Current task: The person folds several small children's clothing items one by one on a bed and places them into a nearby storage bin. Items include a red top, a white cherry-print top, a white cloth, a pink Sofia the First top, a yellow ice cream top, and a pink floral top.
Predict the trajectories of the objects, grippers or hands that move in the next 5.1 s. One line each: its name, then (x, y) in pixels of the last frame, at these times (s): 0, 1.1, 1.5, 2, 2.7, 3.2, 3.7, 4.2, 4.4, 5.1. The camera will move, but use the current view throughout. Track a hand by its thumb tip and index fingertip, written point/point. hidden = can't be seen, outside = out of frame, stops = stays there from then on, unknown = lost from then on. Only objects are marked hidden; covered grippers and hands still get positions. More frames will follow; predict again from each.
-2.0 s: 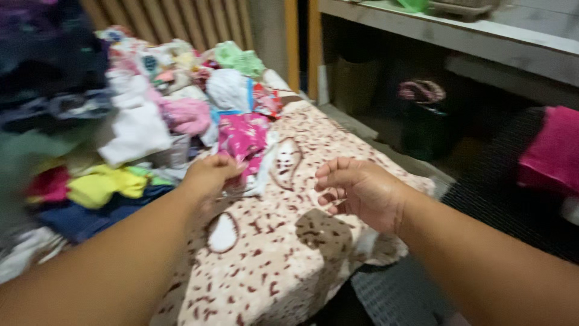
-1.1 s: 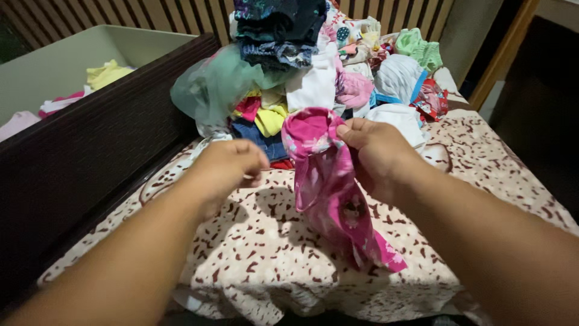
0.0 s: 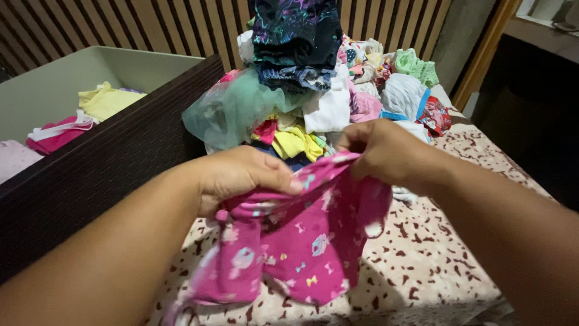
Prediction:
pink cartoon-print camisole: (294, 231) (317, 254) (323, 260) (326, 140) (314, 251) (314, 254) (293, 170) (300, 225) (304, 236) (310, 243)
left hand: (295, 182)/(294, 186) (240, 212)/(239, 223) (279, 232)/(270, 229) (231, 163)/(240, 142) (233, 225)/(216, 232) (242, 204)/(247, 208) (223, 178)/(205, 165) (230, 252)/(207, 246) (229, 278)/(217, 275) (270, 207)/(263, 199)
right hand: (352, 180)/(342, 168) (389, 213)/(388, 220) (365, 222)/(371, 226) (414, 142)/(410, 128) (388, 205)/(395, 217) (384, 187)/(375, 193) (386, 162)/(384, 135) (382, 231)/(379, 221) (388, 249)/(389, 245) (370, 196)/(360, 203)

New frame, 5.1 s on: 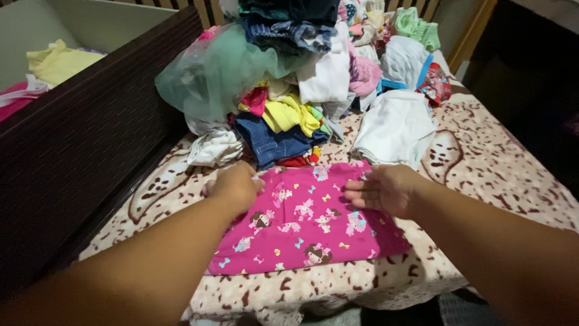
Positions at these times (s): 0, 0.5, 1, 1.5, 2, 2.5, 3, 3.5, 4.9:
pink cartoon-print camisole: (303, 222) (304, 228) (301, 225) (291, 232) (304, 232) (254, 225) (235, 223) (266, 226) (5, 47)
left hand: (260, 184)/(251, 175) (244, 202)/(242, 195) (302, 224)/(306, 202) (243, 222)/(210, 194) (258, 192)/(267, 189) (237, 213)/(241, 210) (262, 229)/(269, 204) (261, 245)/(238, 197) outside
right hand: (368, 173)/(357, 180) (391, 194)/(386, 181) (306, 203)/(288, 190) (339, 221)/(349, 183) (360, 203)/(358, 206) (295, 204)/(296, 198) (283, 195)/(277, 195) (284, 209)/(309, 200) (162, 135)/(146, 115)

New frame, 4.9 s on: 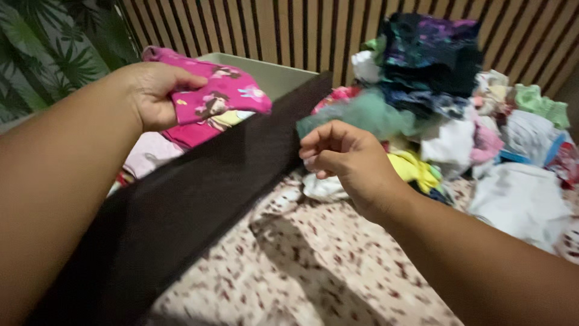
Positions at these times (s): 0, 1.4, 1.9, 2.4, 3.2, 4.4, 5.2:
pink cartoon-print camisole: (213, 89) (193, 118) stops
white sleeveless top with faded print: (520, 204) (520, 204) (520, 204) (482, 189) (513, 214) (460, 157) (434, 271)
left hand: (201, 78)/(207, 83) (186, 93)/(182, 92) (382, 183)/(368, 179) (483, 217)/(462, 216) (499, 174)/(501, 175) (369, 135)/(378, 118) (353, 235)/(342, 249)
right hand: (314, 162)/(307, 146) (296, 138)/(298, 130) (417, 197)/(416, 186) outside (497, 196)/(499, 191) outside/(576, 113) (523, 235)/(530, 255)

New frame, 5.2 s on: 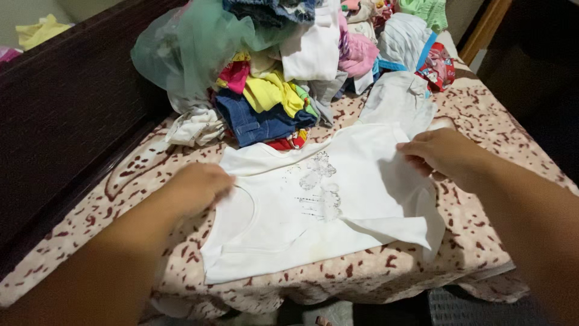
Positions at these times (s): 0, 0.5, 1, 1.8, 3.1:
white sleeveless top with faded print: (321, 199) (324, 205) (304, 114) (310, 205) (313, 226)
left hand: (237, 180)/(232, 195) (229, 184)/(224, 187) (134, 41)/(128, 23) (193, 246)/(197, 249) (212, 196)/(218, 198)
right hand: (399, 149)/(407, 166) (401, 171)/(406, 175) (456, 48)/(448, 35) (431, 181)/(420, 186) (398, 196)/(414, 196)

